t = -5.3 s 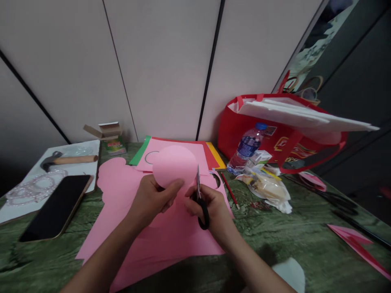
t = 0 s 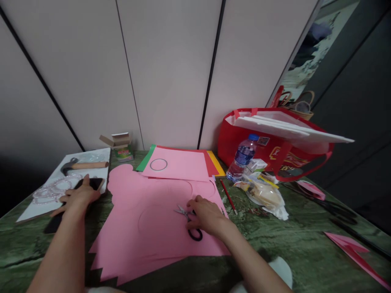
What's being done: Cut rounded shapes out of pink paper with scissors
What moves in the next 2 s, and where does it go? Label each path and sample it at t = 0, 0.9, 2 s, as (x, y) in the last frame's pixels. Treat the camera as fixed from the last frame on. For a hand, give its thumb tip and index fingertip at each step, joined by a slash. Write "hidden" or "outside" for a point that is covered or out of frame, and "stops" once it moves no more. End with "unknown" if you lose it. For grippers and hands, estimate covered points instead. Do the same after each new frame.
black-handled scissors: (191, 220) (191, 220) (192, 211)
left hand: (105, 188)/(89, 181) (121, 179)/(106, 163) (166, 183)/(164, 177)
right hand: (189, 228)/(188, 208) (197, 233)/(188, 212) (199, 218)/(191, 207)

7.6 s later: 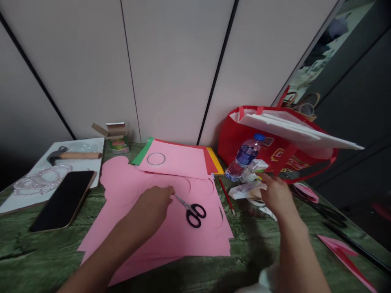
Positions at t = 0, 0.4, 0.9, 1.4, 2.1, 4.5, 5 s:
black-handled scissors: (191, 211) (188, 210) (197, 194) (195, 195) (192, 203) (277, 174) (276, 174)
pink paper sheet with round cutouts: (174, 223) (174, 223) (169, 219) (169, 223) (174, 232) (205, 205) (208, 184)
left hand: (165, 200)/(173, 197) (152, 208)/(153, 192) (143, 180)/(138, 177) (145, 179)/(140, 176) (169, 190)/(171, 185) unknown
right hand: (260, 187)/(253, 176) (194, 219)/(189, 209) (200, 201)/(193, 192) (193, 198)/(192, 190) (183, 209)/(189, 199) (282, 163)/(279, 170) (281, 164)/(277, 167)

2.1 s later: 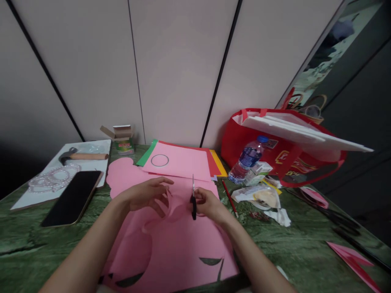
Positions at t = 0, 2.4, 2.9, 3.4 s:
black-handled scissors: (194, 202) (274, 171) (273, 172) (249, 172)
pink paper sheet with round cutouts: (175, 228) (206, 205) (209, 183) (196, 187)
right hand: (185, 210)/(191, 200) (282, 163)/(280, 170) (281, 164)/(277, 167) (254, 163)/(251, 163)

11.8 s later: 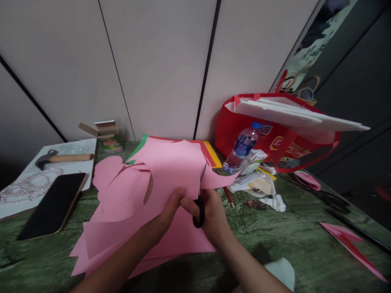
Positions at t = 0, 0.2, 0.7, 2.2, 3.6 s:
black-handled scissors: (200, 201) (200, 200) (200, 199) (196, 195) (197, 191)
right hand: (175, 201)/(177, 183) (176, 200)/(177, 181) (178, 196)/(177, 185) (177, 193)/(177, 179) (180, 187)/(180, 189)

